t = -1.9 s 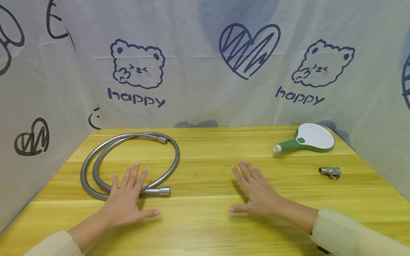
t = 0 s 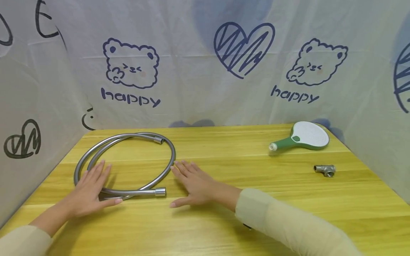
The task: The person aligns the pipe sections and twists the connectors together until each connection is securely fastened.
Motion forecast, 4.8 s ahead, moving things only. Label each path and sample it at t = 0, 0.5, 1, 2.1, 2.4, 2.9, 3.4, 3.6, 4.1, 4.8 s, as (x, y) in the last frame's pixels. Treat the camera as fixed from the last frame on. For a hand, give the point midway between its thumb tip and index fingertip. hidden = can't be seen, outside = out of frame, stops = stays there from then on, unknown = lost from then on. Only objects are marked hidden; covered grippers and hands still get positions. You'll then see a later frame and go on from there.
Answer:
coiled silver shower hose: (126, 136) (126, 136) (127, 136) (128, 136) (130, 136) (135, 137) (138, 137) (141, 137) (144, 138) (149, 137)
left hand: (118, 177) (113, 174) (114, 175) (110, 170) (110, 169) (109, 167) (110, 168) (111, 168) (115, 169) (122, 169)

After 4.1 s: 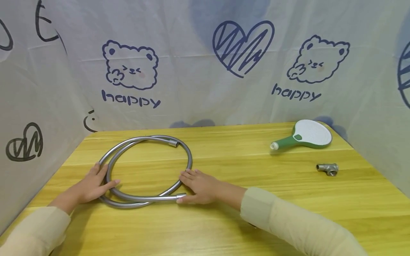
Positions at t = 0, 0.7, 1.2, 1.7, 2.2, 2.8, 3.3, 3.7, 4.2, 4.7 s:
coiled silver shower hose: (145, 139) (150, 138) (154, 138) (158, 139) (161, 140) (167, 140) (171, 140) (174, 141) (178, 142) (180, 143)
left hand: (117, 170) (123, 170) (128, 171) (131, 172) (134, 172) (139, 174) (143, 174) unknown

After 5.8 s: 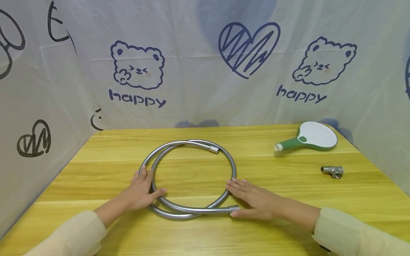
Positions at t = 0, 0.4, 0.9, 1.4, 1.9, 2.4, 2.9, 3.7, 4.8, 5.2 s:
left hand: (160, 176) (160, 174) (160, 172) (164, 172) (188, 186) (207, 196) (218, 202) (226, 204) (230, 202) (230, 202)

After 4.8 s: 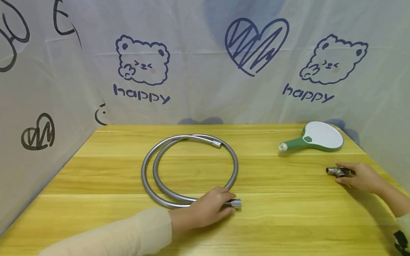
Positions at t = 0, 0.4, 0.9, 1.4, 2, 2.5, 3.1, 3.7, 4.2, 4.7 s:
metal T-shaped pipe connector: (338, 172) (338, 173) (338, 174) (335, 173) (331, 174) (328, 174) (311, 174) (291, 184) (280, 190) (271, 195)
right hand: (327, 170) (332, 168) (336, 171) (330, 172) (327, 173) (323, 172) (307, 173) (288, 180) (276, 185) (267, 191)

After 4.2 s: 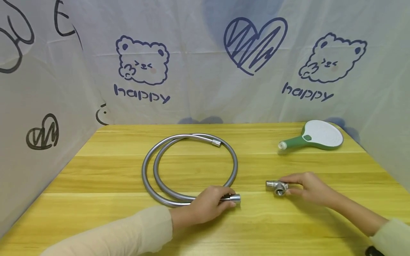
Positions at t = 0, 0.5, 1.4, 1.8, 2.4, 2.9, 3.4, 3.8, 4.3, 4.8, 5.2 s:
metal T-shaped pipe connector: (279, 187) (269, 193) (257, 198) (255, 199) stops
right hand: (276, 183) (267, 189) (255, 193) (253, 194) (250, 195) (249, 195) (250, 194) stops

